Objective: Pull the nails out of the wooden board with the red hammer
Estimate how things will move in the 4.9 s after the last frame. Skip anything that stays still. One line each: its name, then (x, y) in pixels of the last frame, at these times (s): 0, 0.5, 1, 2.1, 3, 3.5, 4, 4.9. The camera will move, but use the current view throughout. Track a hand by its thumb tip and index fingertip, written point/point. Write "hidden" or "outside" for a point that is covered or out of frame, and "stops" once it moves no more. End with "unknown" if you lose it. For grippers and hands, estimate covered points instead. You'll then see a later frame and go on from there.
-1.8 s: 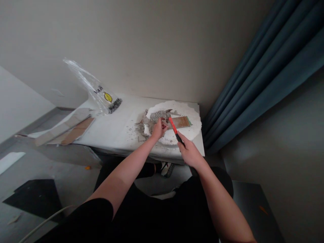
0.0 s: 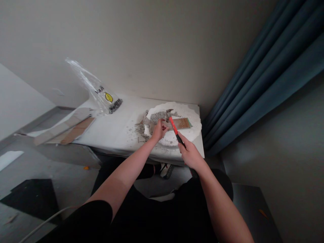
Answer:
red and black claw hammer: (177, 133) (176, 132) (178, 132) (177, 135) (178, 135) hidden hidden (185, 134)
small metal nail: hidden hidden hidden hidden hidden (140, 135) (165, 121) (168, 124)
left hand: (168, 128)/(166, 121) (168, 128)/(166, 121) (168, 128)/(166, 121) (150, 124)/(149, 119) (140, 140)/(137, 140) (140, 136)/(138, 135) (165, 123)/(165, 120) (168, 127)/(168, 124)

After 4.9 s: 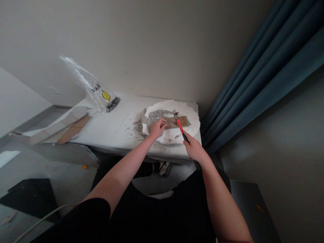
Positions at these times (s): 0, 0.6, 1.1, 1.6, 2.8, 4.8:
red and black claw hammer: (183, 133) (183, 133) hidden hidden (176, 133) (183, 133)
left hand: (166, 126)/(166, 123) (166, 125)/(166, 123) (166, 126)/(165, 119) (166, 126)/(164, 120) (160, 124)/(160, 116) (166, 126)/(167, 124)

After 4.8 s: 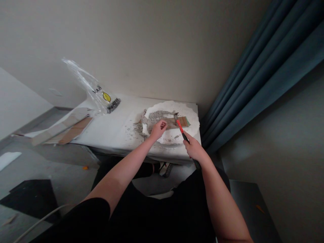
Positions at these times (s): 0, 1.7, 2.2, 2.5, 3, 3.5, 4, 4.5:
red and black claw hammer: (183, 133) (182, 134) (180, 132) (178, 132) (175, 133) (176, 131) (177, 133) hidden

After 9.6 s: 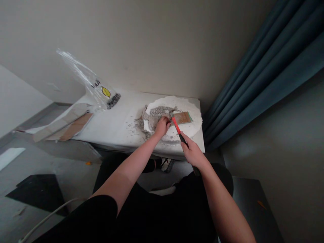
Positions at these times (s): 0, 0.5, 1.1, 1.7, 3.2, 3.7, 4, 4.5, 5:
small metal nail: hidden hidden hidden hidden (148, 137) (149, 114) (171, 122) stops
left hand: (170, 123)/(170, 124) (170, 123)/(170, 124) (170, 124)/(170, 125) (154, 115)/(155, 110) (147, 138)/(146, 140) (148, 118)/(149, 115) (169, 123)/(171, 123) stops

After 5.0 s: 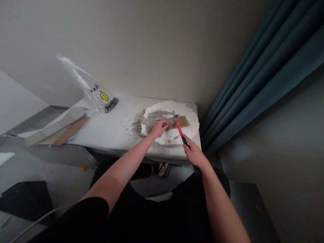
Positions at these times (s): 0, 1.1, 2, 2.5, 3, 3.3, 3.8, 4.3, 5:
red and black claw hammer: (182, 136) (182, 136) (182, 136) (181, 136) (174, 136) (175, 136) (177, 134) (177, 136) (176, 137)
left hand: (168, 125)/(168, 127) (168, 124)/(167, 128) (169, 125)/(167, 129) (168, 126)/(168, 129) (168, 126)/(168, 130) (168, 126)/(168, 130) (169, 127)/(168, 130) (168, 126)/(168, 127) (158, 121)/(160, 117)
right hand: (183, 146)/(182, 134) (183, 146)/(182, 134) (183, 146)/(182, 134) (183, 146)/(182, 134) (177, 147)/(175, 134) (177, 146)/(176, 134) (178, 146)/(177, 133) (180, 146)/(178, 134) (178, 147)/(176, 136)

